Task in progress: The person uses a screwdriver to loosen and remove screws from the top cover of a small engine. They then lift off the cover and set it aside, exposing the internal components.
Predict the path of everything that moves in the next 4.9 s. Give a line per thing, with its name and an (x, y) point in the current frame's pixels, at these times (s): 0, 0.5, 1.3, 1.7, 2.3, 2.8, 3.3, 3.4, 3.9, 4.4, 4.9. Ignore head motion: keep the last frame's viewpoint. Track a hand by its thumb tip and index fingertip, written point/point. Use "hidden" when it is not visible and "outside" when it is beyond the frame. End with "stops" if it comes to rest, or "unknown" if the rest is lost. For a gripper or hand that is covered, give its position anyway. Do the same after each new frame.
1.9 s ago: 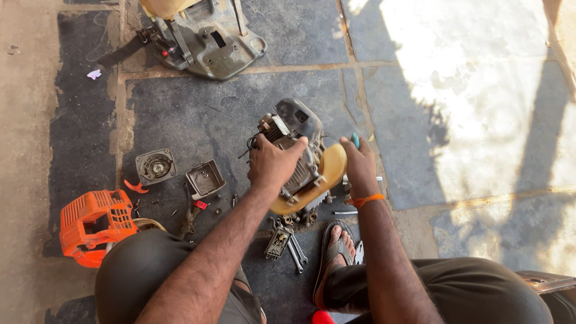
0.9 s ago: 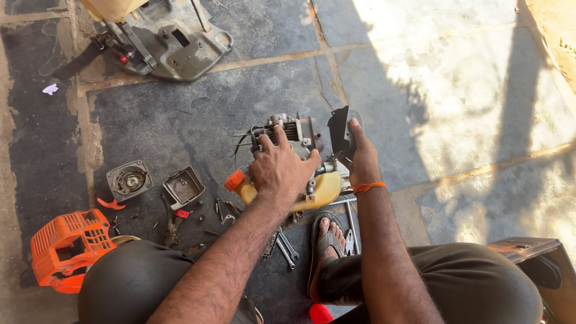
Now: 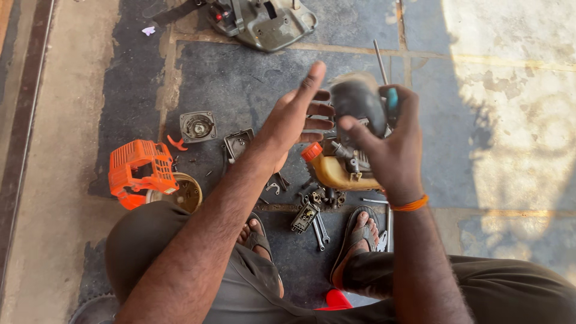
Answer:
small engine with yellow fuel tank: (349, 153) (349, 153) (349, 153) (349, 153) (349, 153) (360, 150) (362, 145) (362, 143) (362, 143) (361, 142) (357, 143)
dark grey metal cover: (357, 103) (283, 119) (265, 108) (262, 103) (257, 105) (254, 109) stops
teal-handled screwdriver: (388, 87) (303, 115) (450, 122) (465, 121) (464, 136) (402, 217) (381, 214) (380, 216) (378, 215) (373, 212) (370, 213)
left hand: (312, 81)/(323, 102) (270, 93)/(276, 100) (249, 100)/(256, 104) (244, 95)/(250, 98) (245, 86)/(245, 91) (366, 147)/(345, 106) (357, 200)/(343, 126) (361, 201)/(343, 128) (367, 195)/(341, 130) (366, 200)/(347, 132) (357, 199)/(347, 133)
right hand: (342, 124)/(385, 91) (284, 146)/(304, 112) (471, 126)/(468, 113) (480, 126)/(484, 115) (472, 147)/(478, 137) (415, 224)/(405, 211) (388, 228)/(373, 213) (387, 228)/(372, 215) (381, 223)/(369, 213) (377, 223)/(361, 216) (369, 222)/(359, 223)

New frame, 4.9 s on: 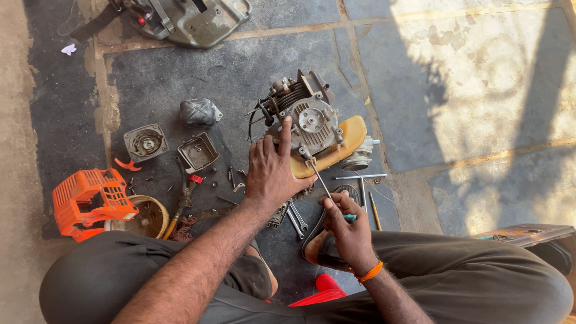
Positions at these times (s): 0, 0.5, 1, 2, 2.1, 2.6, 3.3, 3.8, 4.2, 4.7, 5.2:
teal-handled screwdriver: (328, 193) (329, 188) (364, 184) (361, 176) (362, 175) (361, 177) (362, 182) stops
right hand: (328, 203)/(320, 205) (329, 205)/(335, 193) (364, 192)/(354, 193) (370, 181)/(354, 183) (370, 180)/(354, 182) (361, 184)/(354, 187) (356, 188)/(379, 163) (368, 197)/(371, 176) (395, 188)/(354, 192) (352, 208)/(387, 178) (326, 259)/(352, 237)

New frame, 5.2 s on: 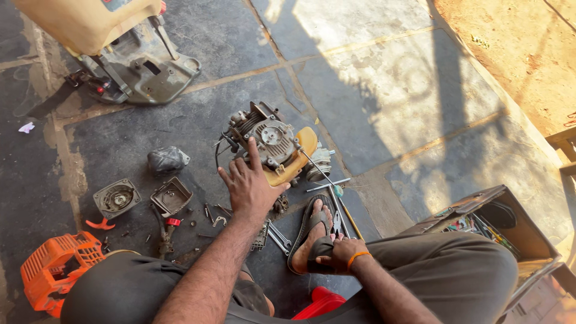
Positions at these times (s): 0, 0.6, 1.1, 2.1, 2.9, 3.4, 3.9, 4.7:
left hand: (289, 188)/(248, 138) (292, 189)/(267, 166) (306, 173)/(299, 175) (319, 163)/(321, 170) (316, 158)/(323, 163) stops
right hand: (316, 261)/(334, 237) (309, 221)/(312, 226) (342, 182)/(322, 187) (327, 188)/(334, 167) (336, 191)/(324, 185) (339, 197)/(331, 183) (353, 182)/(346, 177) (326, 174)/(322, 180)

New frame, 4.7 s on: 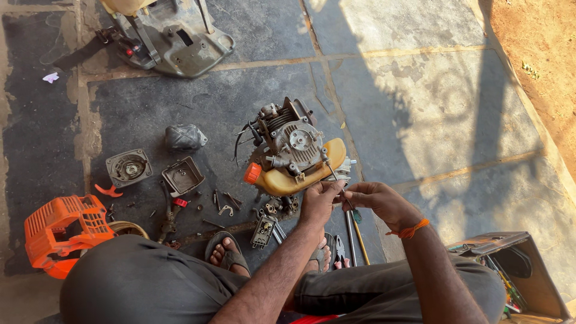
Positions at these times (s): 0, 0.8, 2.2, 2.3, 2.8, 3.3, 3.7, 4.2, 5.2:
right hand: (347, 193)/(341, 198) (348, 193)/(339, 198) (345, 199)/(346, 201) (343, 199)/(345, 200) (345, 195)/(338, 201) (340, 196)/(342, 201) (346, 194)/(337, 198) (339, 197)/(340, 202) (359, 218)/(346, 212)

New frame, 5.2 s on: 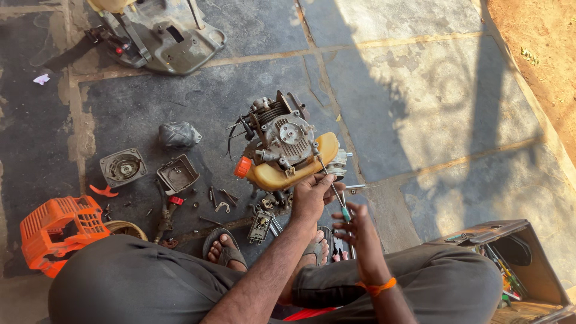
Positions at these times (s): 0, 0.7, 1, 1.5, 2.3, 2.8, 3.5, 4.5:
teal-handled screwdriver: (338, 197) (340, 195) (341, 195) (342, 197) (344, 194) (340, 198) (341, 202) (322, 229)
left hand: (331, 173)/(337, 177) (333, 174)/(339, 176) (333, 173)/(340, 176) (333, 172)/(340, 175) (334, 174)/(340, 176) (334, 173)/(341, 176) (328, 172)/(335, 171) (324, 200)/(328, 204)
right hand: (353, 210)/(340, 204) (364, 208)/(330, 212) (355, 214)/(347, 202) (365, 205)/(352, 201) (351, 220)/(355, 199) (357, 217)/(358, 197) (342, 220)/(336, 211) (320, 160)/(326, 161)

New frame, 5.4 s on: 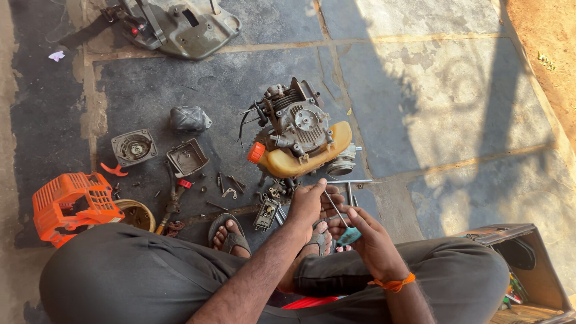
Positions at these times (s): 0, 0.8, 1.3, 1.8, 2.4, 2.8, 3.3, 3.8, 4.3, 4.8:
teal-handled screwdriver: (340, 216) (323, 196) stops
left hand: (321, 181)/(334, 191) (315, 170)/(323, 172) (312, 167)/(321, 169) (312, 167)/(322, 169) (311, 166)/(323, 168) (311, 166)/(323, 169) (318, 169)/(322, 178) (314, 171)/(318, 182) stops
right hand: (350, 211)/(340, 206) (332, 201)/(324, 197) (327, 204)/(320, 195) (319, 211)/(330, 189) (327, 217)/(326, 195) (334, 220)/(335, 195) (330, 223)/(327, 195) (342, 217)/(334, 191) (328, 189)/(316, 194) (324, 183)/(316, 190)

